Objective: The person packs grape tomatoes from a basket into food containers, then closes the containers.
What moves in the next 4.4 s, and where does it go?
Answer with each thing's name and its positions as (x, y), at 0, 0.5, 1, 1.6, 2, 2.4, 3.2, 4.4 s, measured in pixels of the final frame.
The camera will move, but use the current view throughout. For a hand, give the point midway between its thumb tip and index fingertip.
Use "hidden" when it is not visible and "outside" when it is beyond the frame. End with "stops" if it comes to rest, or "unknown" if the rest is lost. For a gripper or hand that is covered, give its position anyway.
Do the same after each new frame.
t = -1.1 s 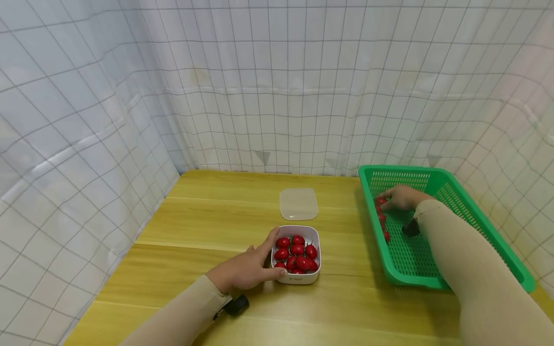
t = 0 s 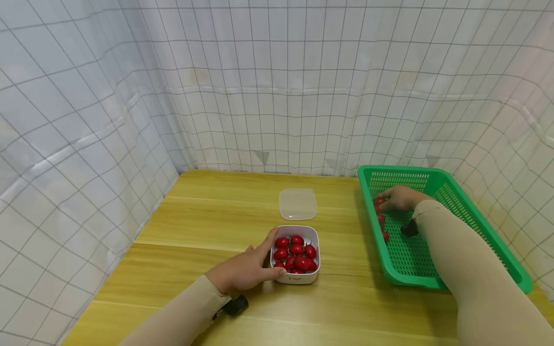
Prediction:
red grape tomato: (380, 201) (380, 201) (380, 201) (380, 201) (381, 201) (386, 193) (368, 180) (314, 223)
right hand: (367, 204) (367, 204) (367, 204) (368, 204) (369, 205) (372, 197) (353, 186) (300, 229)

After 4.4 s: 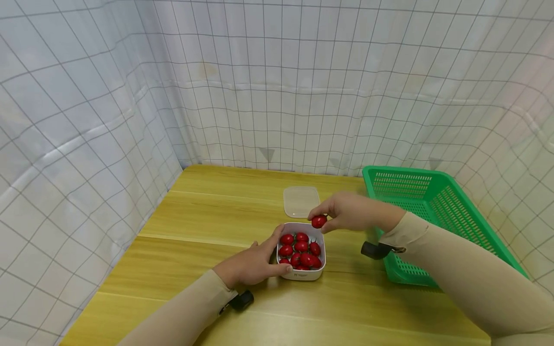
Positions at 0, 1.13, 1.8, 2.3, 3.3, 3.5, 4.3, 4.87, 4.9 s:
red grape tomato: (319, 221) (312, 233) (308, 239) (290, 241) stops
right hand: (306, 227) (299, 238) (297, 242) (304, 224) (368, 205) stops

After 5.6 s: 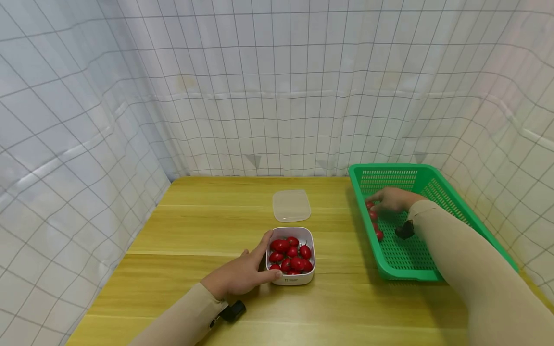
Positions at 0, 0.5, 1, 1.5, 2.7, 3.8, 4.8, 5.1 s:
red grape tomato: (370, 206) (370, 206) (370, 205) (370, 205) (371, 200) (360, 180) (320, 210) (313, 219)
right hand: (358, 206) (358, 206) (358, 205) (358, 205) (360, 203) (347, 182) (308, 214) (303, 224)

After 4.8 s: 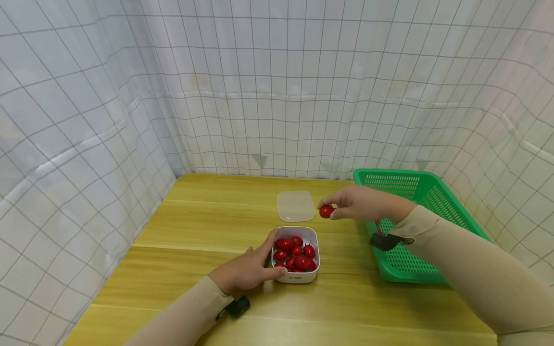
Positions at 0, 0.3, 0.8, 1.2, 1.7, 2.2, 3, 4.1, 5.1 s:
red grape tomato: (326, 210) (320, 219) (312, 233) (310, 237) (307, 240) (295, 250) stops
right hand: (315, 215) (309, 223) (301, 238) (299, 241) (296, 243) (293, 244) (359, 188) (364, 218) (362, 217)

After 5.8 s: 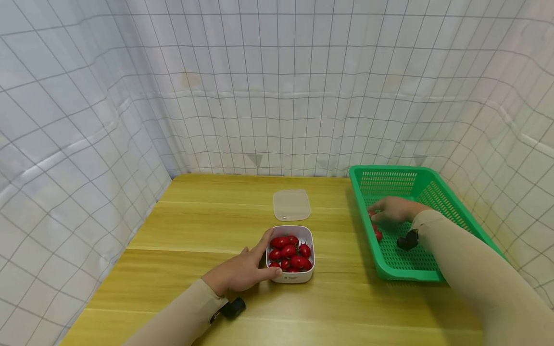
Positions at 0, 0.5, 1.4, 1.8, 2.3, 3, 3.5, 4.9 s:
red grape tomato: (372, 216) (372, 216) (372, 216) (372, 216) (373, 216) (379, 192) (351, 186) (304, 223)
right hand: (359, 214) (359, 214) (359, 214) (359, 213) (360, 214) (367, 194) (339, 188) (293, 226)

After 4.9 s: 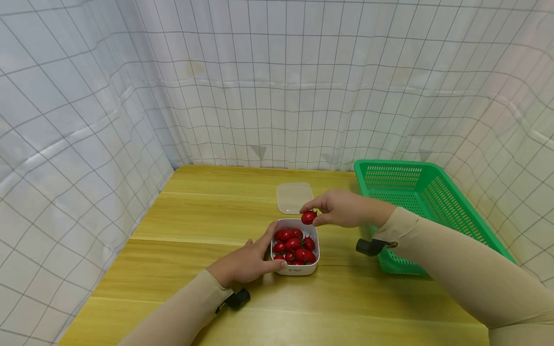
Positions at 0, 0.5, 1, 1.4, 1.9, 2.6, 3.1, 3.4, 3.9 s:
red grape tomato: (308, 217) (305, 232) stops
right hand: (297, 220) (310, 204) (372, 197) (376, 220) (372, 227) stops

